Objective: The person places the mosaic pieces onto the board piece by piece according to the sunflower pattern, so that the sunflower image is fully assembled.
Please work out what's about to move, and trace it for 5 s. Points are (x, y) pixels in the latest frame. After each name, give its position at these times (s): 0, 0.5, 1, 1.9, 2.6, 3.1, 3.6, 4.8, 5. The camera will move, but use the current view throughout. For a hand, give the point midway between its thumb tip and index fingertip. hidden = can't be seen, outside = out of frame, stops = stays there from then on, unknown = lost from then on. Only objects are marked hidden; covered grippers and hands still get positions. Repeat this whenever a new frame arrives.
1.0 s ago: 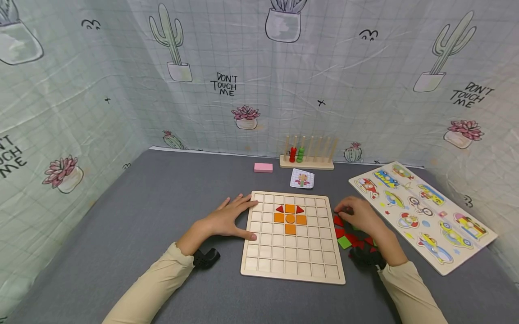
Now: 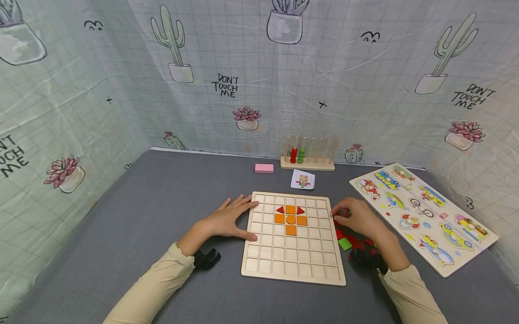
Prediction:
red triangle mosaic piece: (337, 213) (318, 227) (308, 235) (300, 232) stops
red triangle mosaic piece: (370, 242) (370, 242) (370, 242) (370, 242) (370, 242) (370, 242) (370, 242) (366, 236) (363, 231)
right hand: (332, 218) (313, 230) (305, 237) (299, 232) (302, 230) (325, 217) (340, 225) (363, 240) (360, 236)

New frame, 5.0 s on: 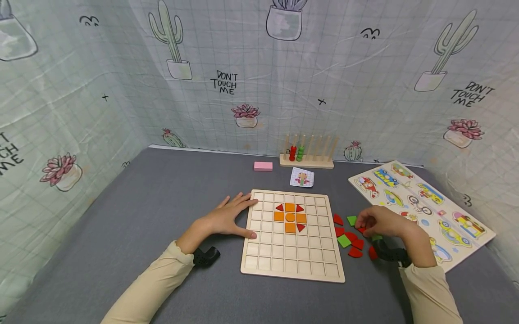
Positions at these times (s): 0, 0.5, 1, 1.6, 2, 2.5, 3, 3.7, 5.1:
red triangle mosaic piece: (362, 229) (359, 229) (346, 226) (320, 227) (298, 226) (280, 225) stops
right hand: (359, 234) (357, 234) (341, 229) (315, 232) (293, 231) (274, 230) (275, 230) (293, 227) (350, 223)

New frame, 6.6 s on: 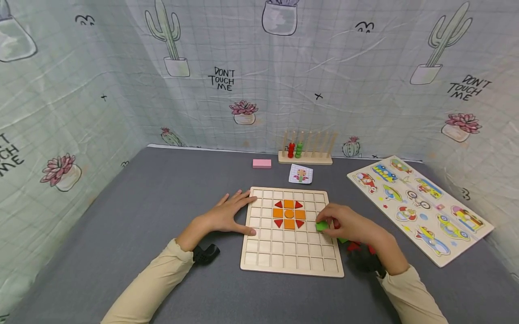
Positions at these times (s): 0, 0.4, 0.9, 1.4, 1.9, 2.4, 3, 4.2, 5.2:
green square mosaic piece: (322, 227) (304, 236) (294, 239) (289, 235) stops
red quarter-circle mosaic piece: (336, 215) (336, 215) (336, 215) (336, 215) (336, 215) (337, 215) (338, 215) (333, 214) (301, 236)
right hand: (318, 230) (301, 241) (295, 242) (289, 241) (297, 238) (322, 218) (333, 217) (327, 214) (299, 241)

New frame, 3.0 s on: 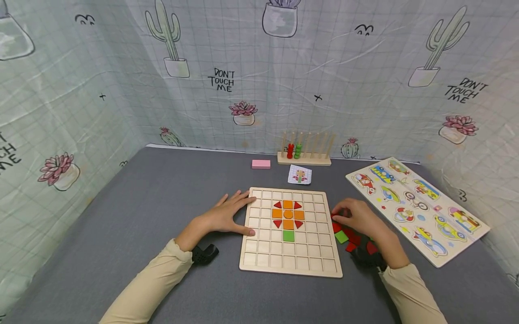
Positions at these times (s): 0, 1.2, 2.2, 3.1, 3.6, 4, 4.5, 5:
red quarter-circle mosaic piece: (337, 216) (332, 214) (300, 236) stops
red quarter-circle mosaic piece: (337, 228) (337, 228) hidden hidden (335, 227) (337, 225) (340, 219) (339, 218)
right hand: (332, 217) (326, 214) (298, 241) (312, 235) (332, 228) (333, 226) (335, 222) (334, 221)

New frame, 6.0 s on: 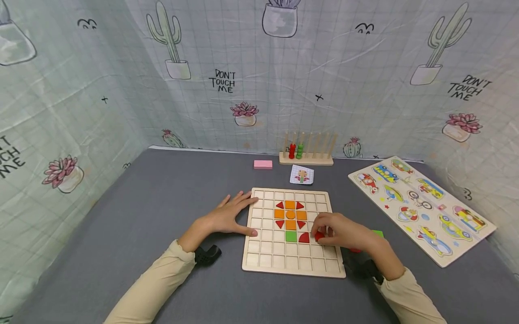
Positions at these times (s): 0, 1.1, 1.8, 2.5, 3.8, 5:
red quarter-circle mosaic piece: hidden hidden (349, 231) (345, 225) (315, 231) (278, 235)
right hand: (314, 242) (318, 236) (345, 233) (342, 227) (312, 235) (277, 240)

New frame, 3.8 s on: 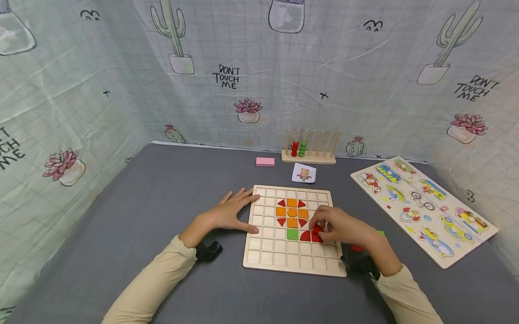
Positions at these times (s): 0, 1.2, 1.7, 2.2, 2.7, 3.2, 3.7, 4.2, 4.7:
red quarter-circle mosaic piece: (317, 229) (280, 233) stops
red quarter-circle mosaic piece: (359, 239) (359, 239) (359, 239) (359, 239) (358, 239) (358, 238) (357, 233) (353, 229) (332, 231)
right hand: (314, 234) (279, 238) (278, 238) (302, 230) (333, 231) (352, 240) (354, 237) (350, 234) (326, 236)

